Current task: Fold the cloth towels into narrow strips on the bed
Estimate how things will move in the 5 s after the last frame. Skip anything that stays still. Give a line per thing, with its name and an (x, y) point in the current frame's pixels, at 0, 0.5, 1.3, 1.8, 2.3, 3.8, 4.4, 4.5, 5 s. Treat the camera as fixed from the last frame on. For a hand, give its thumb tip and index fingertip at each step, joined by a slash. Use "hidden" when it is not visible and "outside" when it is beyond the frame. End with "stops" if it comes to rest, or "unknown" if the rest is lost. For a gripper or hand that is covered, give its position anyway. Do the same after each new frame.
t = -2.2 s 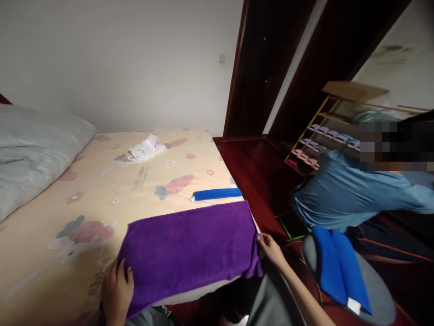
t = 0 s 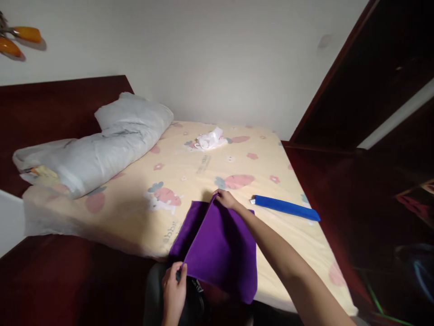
purple cloth towel: (218, 249) (208, 251) (207, 257) outside outside (261, 243) (259, 253) (259, 254) (257, 251)
left hand: (185, 265)/(185, 266) (174, 263)/(175, 265) (158, 267)/(156, 269) (170, 297)/(170, 294) (201, 310)/(201, 309) (228, 261)/(222, 265) (215, 268)/(209, 263) (212, 267)/(210, 266) (221, 223)/(221, 225)
right hand: (218, 196)/(213, 195) (194, 205)/(193, 204) (252, 205)/(247, 200) outside unknown

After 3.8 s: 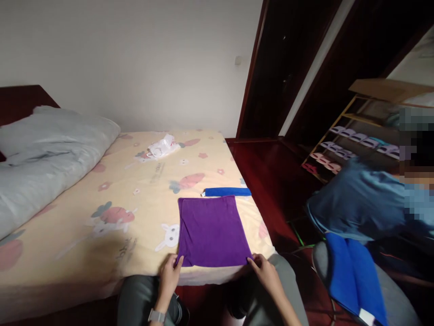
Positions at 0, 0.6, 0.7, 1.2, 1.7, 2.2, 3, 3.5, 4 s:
purple cloth towel: (212, 232) (210, 241) (211, 241) (209, 240) (210, 240) (210, 238) (210, 241) stops
left hand: (184, 259)/(180, 265) (172, 271)/(169, 270) (171, 271)/(170, 272) (176, 227)/(177, 228) (181, 203)/(181, 205) (180, 255)/(179, 247) (172, 272)/(171, 273) (169, 275)/(167, 271) (173, 279)/(173, 271)
right hand: (250, 261)/(252, 262) (252, 264)/(254, 265) (253, 266)/(254, 265) (244, 223)/(243, 225) (235, 200)/(235, 202) (249, 252)/(247, 251) (253, 264)/(252, 262) (256, 265)/(253, 263) (255, 268)/(250, 261)

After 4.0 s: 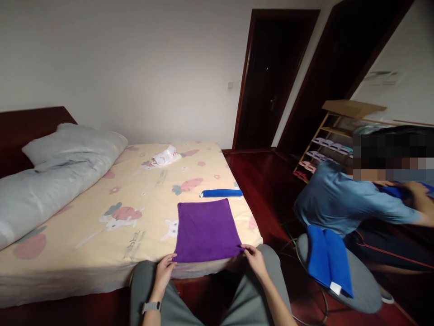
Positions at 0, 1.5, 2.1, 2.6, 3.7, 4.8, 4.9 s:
left hand: (176, 259)/(176, 255) (177, 250)/(175, 249) (177, 249)/(176, 248) (177, 248)/(176, 247) (178, 242)/(179, 239) (194, 258)/(198, 244) (191, 258)/(195, 244)
right hand: (244, 249)/(241, 246) (240, 242)/(238, 241) (241, 239)/(238, 237) (241, 239)/(238, 237) (241, 234)/(240, 232) (220, 254)/(215, 240) (223, 253)/(219, 239)

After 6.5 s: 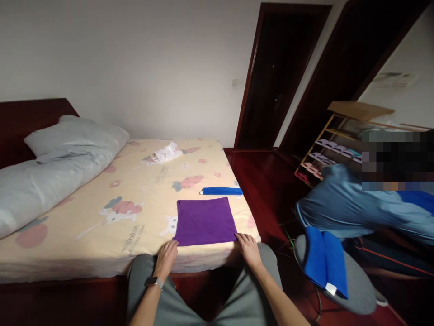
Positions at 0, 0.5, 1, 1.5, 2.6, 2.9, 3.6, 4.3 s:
left hand: (175, 249)/(180, 243) (174, 249)/(181, 242) (173, 250)/(180, 242) (174, 245)/(177, 240) (176, 241)/(174, 236) (178, 241)/(174, 236) (199, 242)/(202, 230) (182, 243)/(186, 233)
right hand: (242, 244)/(234, 233) (242, 244)/(234, 235) (243, 249)/(234, 240) (241, 239)/(237, 236) (240, 235)/(238, 236) (239, 234)/(239, 237) (224, 238)/(221, 227) (234, 240)/(228, 228)

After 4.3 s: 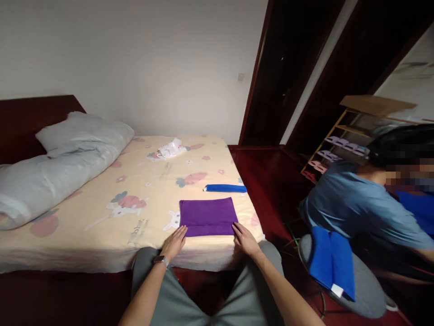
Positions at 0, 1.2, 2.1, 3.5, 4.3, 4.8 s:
left hand: (185, 238)/(189, 229) (186, 231)/(185, 222) (183, 221)/(182, 219) (189, 228)/(194, 218) (198, 233)/(202, 219) (192, 234)/(193, 220)
right hand: (237, 237)/(231, 226) (239, 221)/(237, 219) (236, 220)/(236, 216) (238, 218)/(237, 215) (202, 234)/(201, 220) (224, 230)/(222, 218)

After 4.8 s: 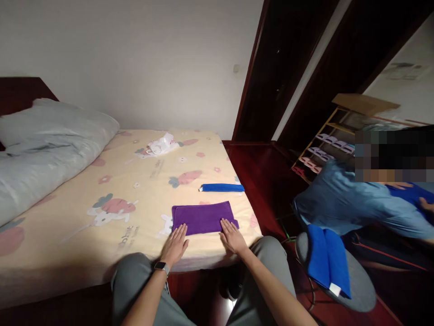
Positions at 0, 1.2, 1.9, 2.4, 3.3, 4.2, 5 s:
left hand: (188, 240)/(189, 225) (176, 234)/(183, 224) (172, 238)/(180, 228) (176, 230)/(177, 226) (175, 222)/(175, 217) (196, 228)/(197, 214) (181, 231)/(182, 218)
right hand: (222, 234)/(220, 221) (234, 229)/(226, 220) (236, 231)/(229, 224) (235, 223)/(232, 219) (233, 217)/(233, 212) (212, 224)/(211, 210) (228, 224)/(221, 214)

